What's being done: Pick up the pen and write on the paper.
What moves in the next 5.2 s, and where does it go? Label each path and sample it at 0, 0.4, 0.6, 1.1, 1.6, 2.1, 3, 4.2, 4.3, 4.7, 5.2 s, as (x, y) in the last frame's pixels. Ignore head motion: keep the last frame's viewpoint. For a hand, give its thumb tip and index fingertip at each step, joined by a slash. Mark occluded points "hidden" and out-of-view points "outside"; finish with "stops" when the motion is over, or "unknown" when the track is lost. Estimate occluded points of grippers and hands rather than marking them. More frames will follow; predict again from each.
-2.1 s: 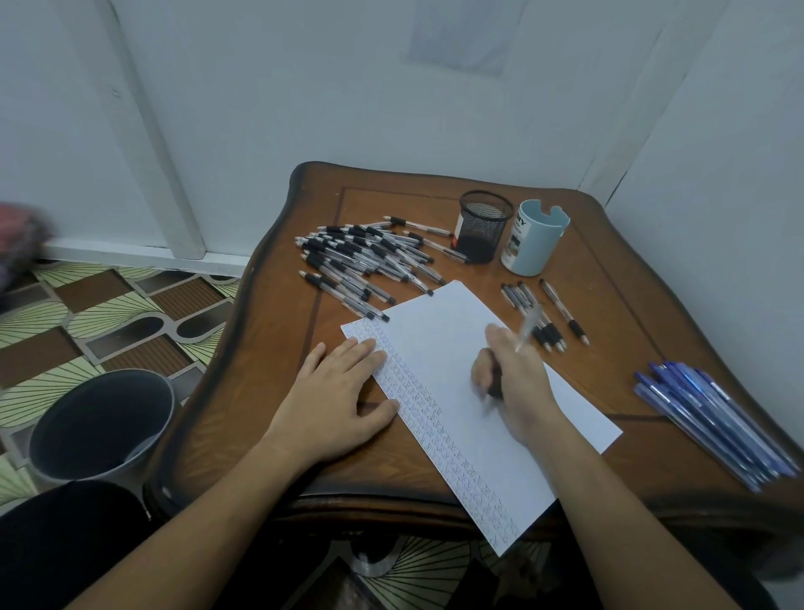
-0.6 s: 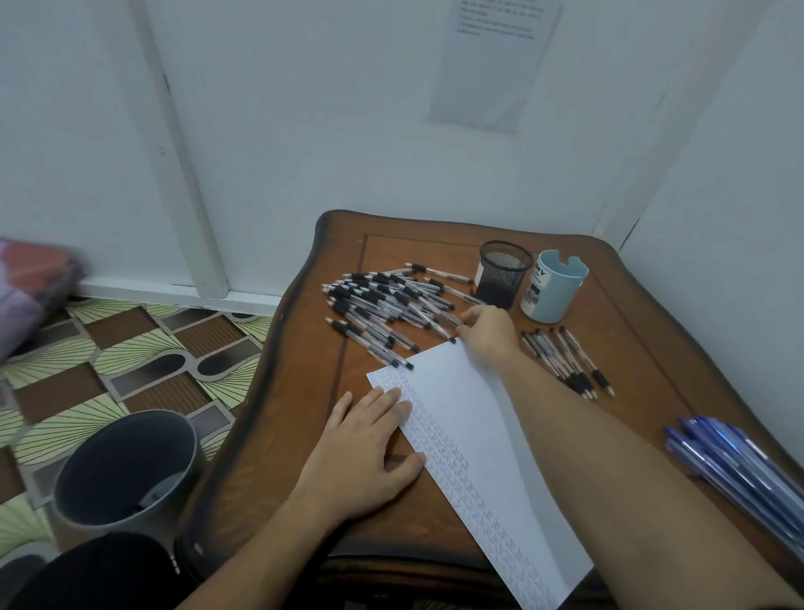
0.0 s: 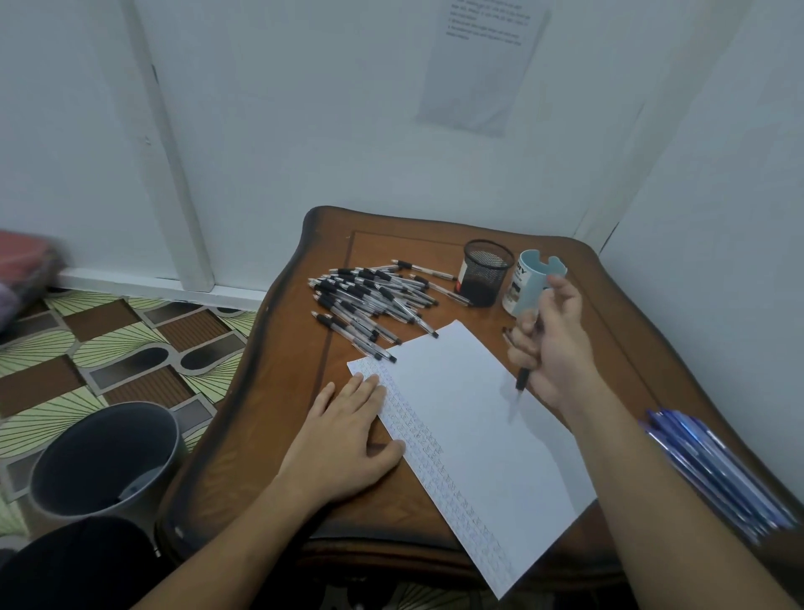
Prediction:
black-grip click pen: (533, 342) (507, 392) (488, 391) (500, 423) (496, 421) (498, 421) (500, 421) (496, 405) (498, 402) (552, 342) (557, 359)
right hand: (542, 287)/(536, 282) (546, 344)/(490, 368) (493, 373)/(472, 385) (434, 419)/(455, 433) (443, 426)/(470, 446) (445, 427)/(473, 443) (449, 430)/(479, 445) (490, 364)/(465, 367) (487, 366)/(465, 360) (545, 344)/(545, 323) (430, 327)/(433, 322)

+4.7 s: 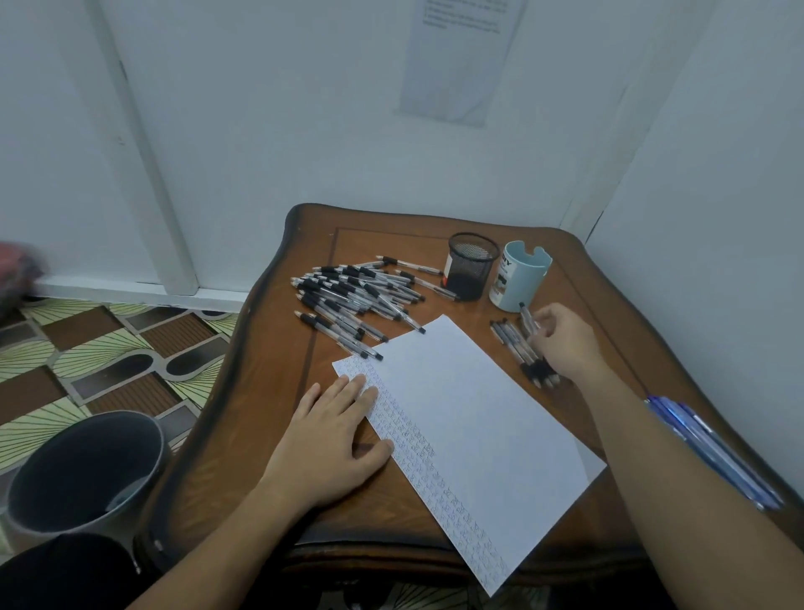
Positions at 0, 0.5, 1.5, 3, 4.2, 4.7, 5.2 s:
black-grip click pen: (538, 332) (543, 348) stops
black-grip click pen: (401, 313) (394, 308) (508, 374) (475, 410) (478, 409) (497, 396) (486, 386)
right hand: (531, 334)/(531, 314) (416, 322)/(419, 317) (497, 325)/(477, 326) (432, 423)/(466, 428) (435, 420)/(463, 432) (452, 381)/(463, 403) (479, 347)/(460, 353)

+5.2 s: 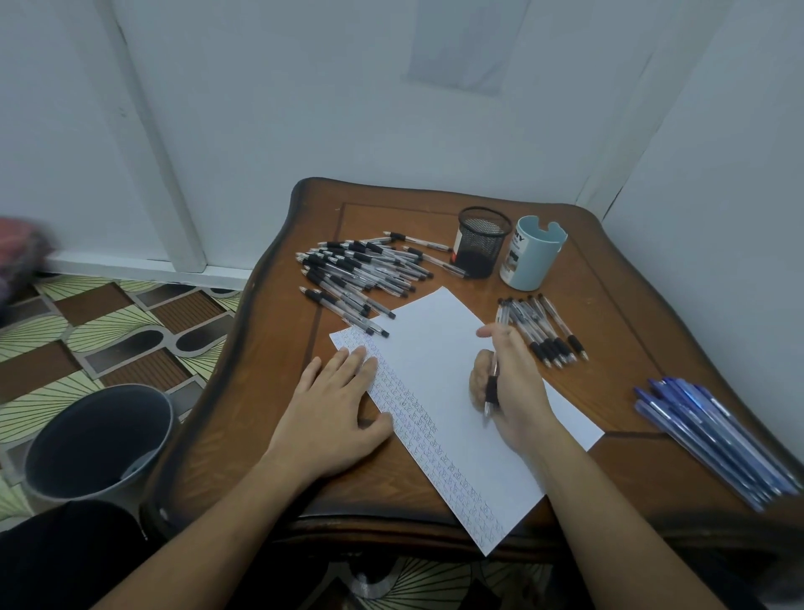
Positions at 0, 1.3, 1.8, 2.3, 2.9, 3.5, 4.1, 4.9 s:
black-grip click pen: (495, 365) (547, 329) stops
black-grip click pen: (381, 280) (383, 278) (493, 297) (501, 371) (502, 396) (487, 397) (490, 398) (493, 395)
right hand: (488, 324)/(468, 330) (410, 285)/(407, 290) (513, 255)/(501, 248) (516, 309)/(473, 323) (434, 390)/(457, 403) (438, 407)/(470, 419) (442, 408)/(475, 417) (445, 405)/(476, 418)

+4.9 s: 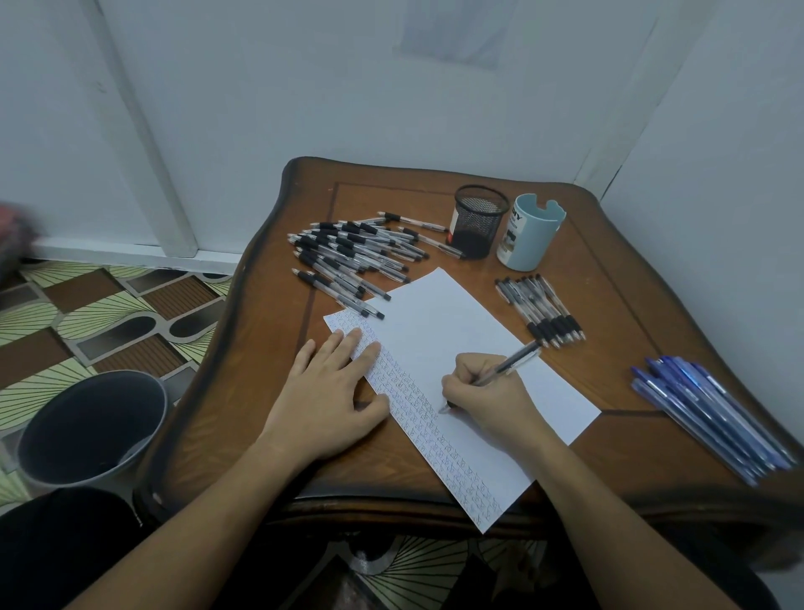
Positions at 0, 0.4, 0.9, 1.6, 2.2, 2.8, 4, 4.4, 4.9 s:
black-grip click pen: (491, 375) (506, 369) (495, 355) (542, 300) (543, 309) stops
black-grip click pen: (358, 279) (358, 279) (358, 279) (358, 279) (360, 277) (498, 323) (495, 377) (486, 377) (484, 378)
right hand: (442, 386)/(473, 399) (453, 366)/(473, 387) (493, 318)/(469, 329) (531, 294)/(532, 286) (389, 287)/(386, 288) (485, 263)/(489, 267) (432, 362)/(444, 378) (433, 385)/(470, 399) (437, 390)/(472, 397)

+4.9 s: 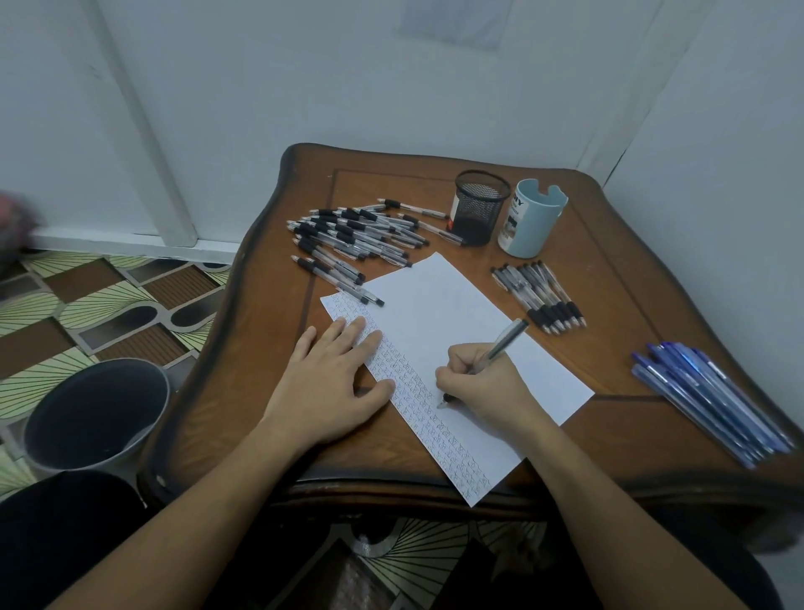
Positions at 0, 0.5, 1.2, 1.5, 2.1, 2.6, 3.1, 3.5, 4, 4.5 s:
black-grip click pen: (484, 362) (484, 362) (485, 362) (486, 363) (496, 342) (534, 270) (543, 293) stops
black-grip click pen: (349, 282) (349, 282) (349, 282) (349, 282) (349, 282) (349, 282) (349, 282) (394, 271) (489, 322) (503, 351)
right hand: (437, 375)/(472, 382) (435, 373)/(471, 386) (438, 374)/(473, 383) (438, 373)/(472, 386) (497, 301)/(472, 316) (545, 273)/(536, 257) (389, 287)/(389, 286) (427, 264)/(425, 264) (469, 264)/(482, 272) (470, 323)/(469, 345)

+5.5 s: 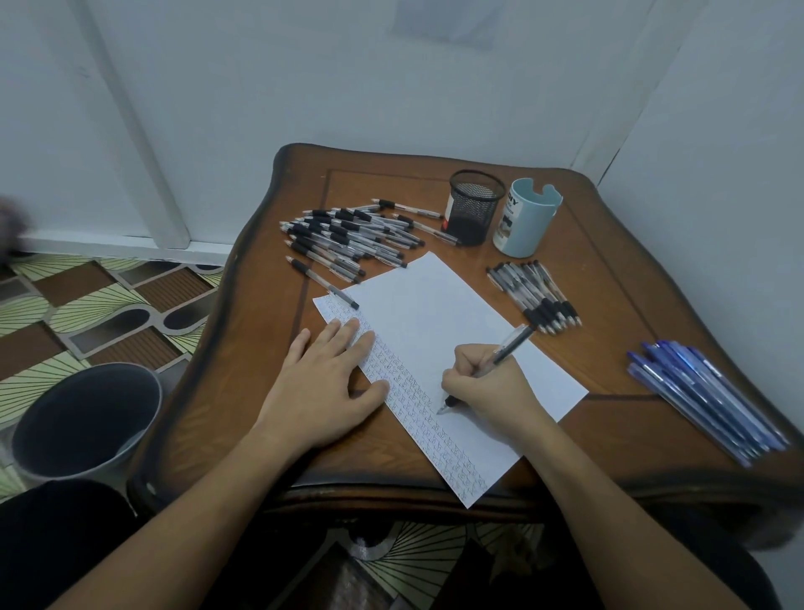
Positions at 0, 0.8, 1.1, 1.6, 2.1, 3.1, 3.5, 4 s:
white sheet of paper: (448, 366) (448, 366) (448, 366) (448, 366) (448, 366) (448, 366) (448, 366) (436, 352)
black-grip click pen: (487, 367) (488, 367) (488, 367) (502, 359) (496, 345) (537, 288) (537, 288) hidden
black-grip click pen: (322, 282) (322, 282) (322, 282) (322, 282) (322, 282) (322, 282) (324, 281) (494, 298)
left hand: (387, 376)/(377, 326) (386, 376)/(378, 325) (386, 376)/(378, 326) (386, 375)/(378, 325) (385, 375)/(377, 325) (384, 376)/(370, 318) (382, 376)/(359, 314) (373, 359)/(359, 321)
right hand: (441, 379)/(475, 387) (442, 376)/(478, 386) (443, 377)/(478, 387) (448, 358)/(474, 377) (492, 301)/(473, 316) (445, 272)/(439, 275) (358, 293)/(359, 293) (499, 235)/(490, 227)

